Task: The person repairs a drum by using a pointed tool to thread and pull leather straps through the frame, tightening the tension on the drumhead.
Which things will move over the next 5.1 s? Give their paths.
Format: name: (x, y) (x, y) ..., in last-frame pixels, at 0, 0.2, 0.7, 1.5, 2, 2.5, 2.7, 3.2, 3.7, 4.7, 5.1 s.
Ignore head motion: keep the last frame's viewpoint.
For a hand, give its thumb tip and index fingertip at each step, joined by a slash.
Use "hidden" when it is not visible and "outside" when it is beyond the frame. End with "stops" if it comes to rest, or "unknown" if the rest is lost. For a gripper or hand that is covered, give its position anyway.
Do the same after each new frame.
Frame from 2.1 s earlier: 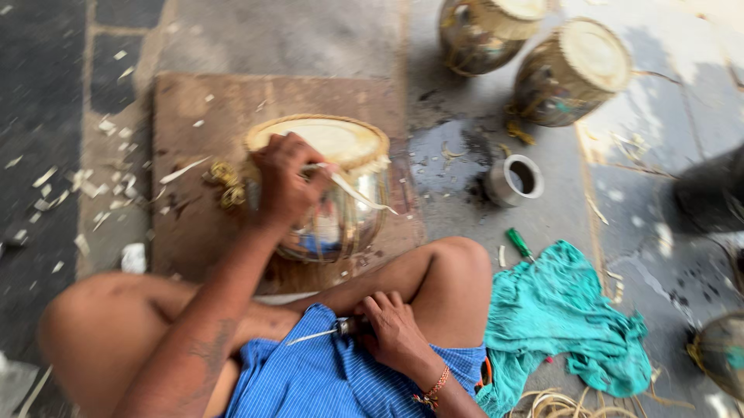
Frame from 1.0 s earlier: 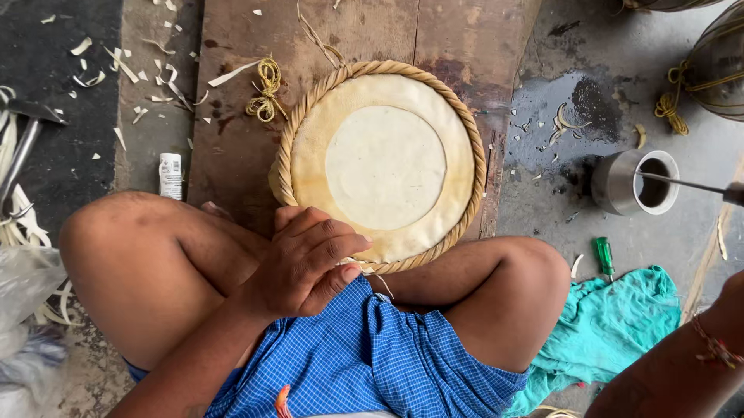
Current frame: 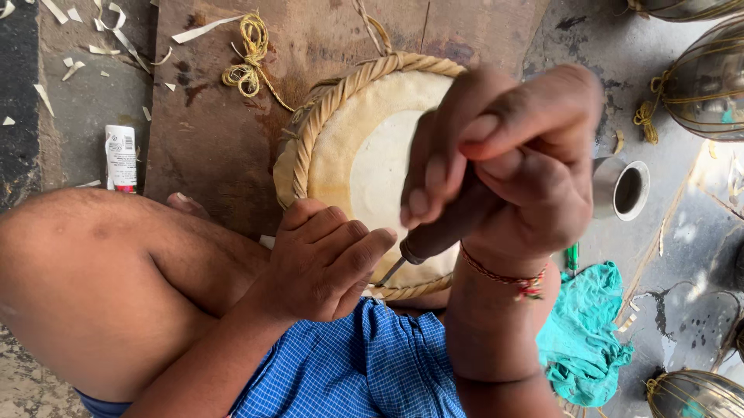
drum with braided rim: (378, 168) (387, 171) (381, 169) (367, 180) (372, 180) (406, 195) stops
wooden-handled awl: (439, 230) (415, 244) (415, 227) (397, 292) (379, 251) (404, 224) stops
white leather strap: hidden hidden hidden hidden (356, 327) (364, 315) (330, 344) (329, 345) (349, 331) (351, 313) (356, 311)
left hand: (382, 257)/(398, 220) (373, 255)/(386, 228) (364, 256)/(379, 233) (358, 252)/(369, 232) (356, 244)/(365, 222) (358, 316)/(346, 314) (346, 303)/(349, 313) (352, 283)/(351, 295) (348, 318)/(357, 307) (343, 281)/(345, 278) (353, 283)/(352, 278)
right hand: (561, 183)/(513, 211) (549, 173)/(507, 203) (518, 156)/(485, 221) (467, 178)/(442, 229) (402, 144)/(391, 117) (351, 342)/(359, 328) (326, 359)/(325, 356) (326, 361)/(326, 358) (368, 347)/(364, 334) (407, 317)/(409, 306) (389, 314)/(390, 300)

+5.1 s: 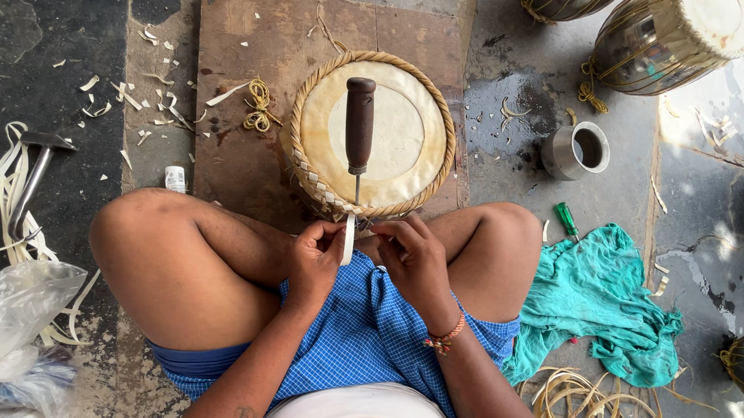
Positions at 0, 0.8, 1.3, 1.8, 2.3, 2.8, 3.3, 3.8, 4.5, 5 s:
drum with braided rim: (371, 137) (371, 137) (374, 140) (371, 130) (371, 131) (375, 135) (375, 129) (369, 138) (355, 143) (375, 133)
wooden-handled awl: (359, 137) (359, 137) (357, 118) outside (383, 259) (383, 259) (383, 259) (383, 259) (675, 173) (628, 145)
white leather strap: (349, 240) (351, 245) (356, 246) (352, 215) (354, 221) (383, 202) (403, 220) (443, 176) (431, 179) (423, 181)
left hand: (349, 229)/(350, 230) (355, 232)/(341, 227) (352, 225)/(372, 208) (352, 211)/(374, 203) (371, 223)/(363, 174) (356, 221)/(362, 178) (365, 218)/(362, 195) (365, 221)/(361, 199) (364, 204)/(355, 193) (378, 194)/(373, 192)
right hand: (376, 241)/(374, 227) (371, 235)/(377, 232) (340, 130)/(382, 75) (503, 28)/(492, 17) (390, 249)/(384, 232) (401, 184)/(404, 184) (369, 199)/(370, 184) (451, 176)/(439, 184) (622, 195)/(673, 174) (634, 142)/(653, 126)

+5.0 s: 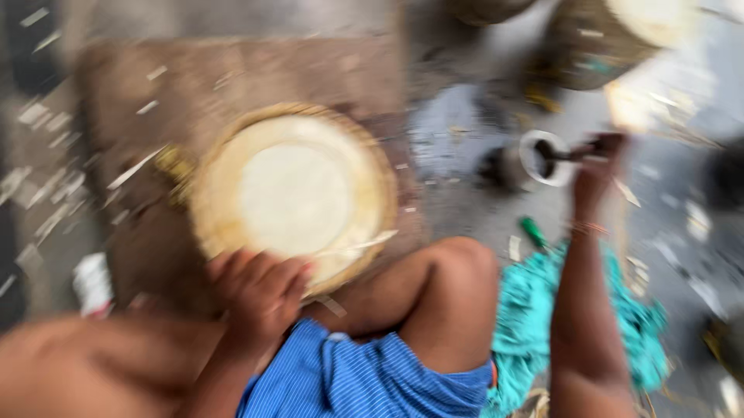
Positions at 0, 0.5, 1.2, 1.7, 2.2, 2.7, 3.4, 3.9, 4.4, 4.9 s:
drum with braided rim: (293, 200) (266, 199) (271, 193) (265, 185) (268, 215) (276, 210) (286, 214) stops
wooden-handled awl: (572, 154) (447, 218) (189, 188) (138, 174) (256, 225) (274, 218) stops
white leather strap: (355, 246) (316, 261) hidden hidden hidden hidden (291, 292) (286, 269) (283, 269) (280, 267)
left hand: (309, 266)/(302, 266) (286, 264)/(280, 260) (293, 252)/(287, 251) (289, 249)/(283, 247) (281, 250)/(272, 253) (287, 247)/(276, 247) (257, 265)/(249, 259) (299, 305)/(289, 307) (279, 303)/(268, 300) (278, 301)/(267, 299)
right hand: (580, 144)/(596, 127) (534, 149)/(515, 129) (295, 116)/(274, 140) (206, 154)/(213, 189) (268, 175)/(274, 172) (296, 327)/(304, 323) (308, 318)/(305, 312) (307, 307)/(309, 301) (275, 229)/(295, 186) (233, 154)/(240, 149)

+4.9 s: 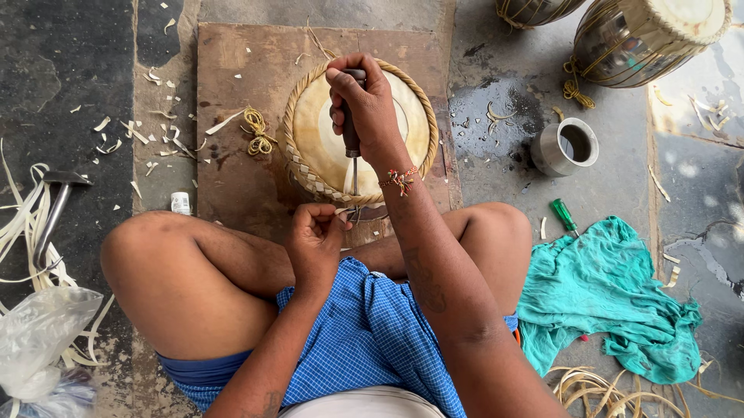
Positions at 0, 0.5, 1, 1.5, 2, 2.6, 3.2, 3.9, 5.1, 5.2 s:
drum with braided rim: (360, 136) (360, 136) (363, 126) (361, 138) (364, 128) (375, 125) (367, 123) stops
wooden-handled awl: (351, 130) (351, 130) (358, 96) (447, 72) (438, 123) (478, 141) (437, 124) (411, 176) (449, 208) (454, 211)
white leather strap: (348, 183) (348, 180) (352, 178) (372, 148) stops
left hand: (342, 214)/(334, 210) (356, 210)/(341, 203) (363, 209)/(365, 197) (373, 215)/(361, 182) (376, 187)/(369, 190) (380, 209)/(364, 183) (387, 199)/(375, 195) (390, 207)/(378, 194) stops
right hand: (332, 72)/(336, 72) (332, 72)/(335, 69) (337, 88)/(362, 62) (433, 54)/(446, 20) (422, 113)/(443, 77) (506, 104)/(516, 66) (475, 93)/(472, 76) (411, 195)/(417, 168) (469, 237)/(449, 216) (464, 245)/(441, 215)

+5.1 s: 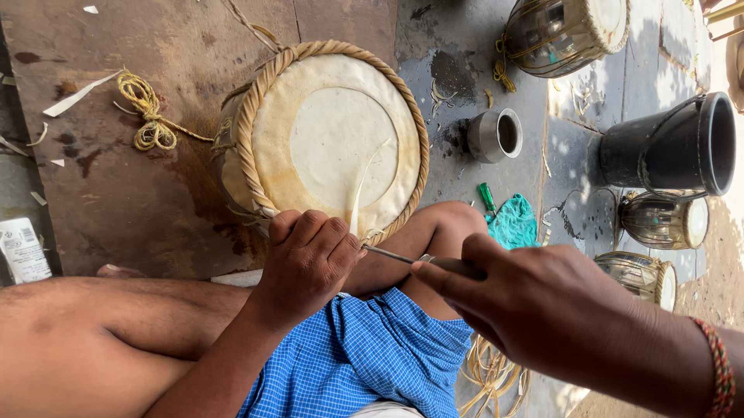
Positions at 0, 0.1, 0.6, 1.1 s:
wooden-handled awl: (436, 265) (443, 270) (429, 294) (417, 293)
right hand: (471, 312)/(436, 275) (463, 319)/(429, 274) (441, 319)/(417, 278) (429, 327)/(413, 282)

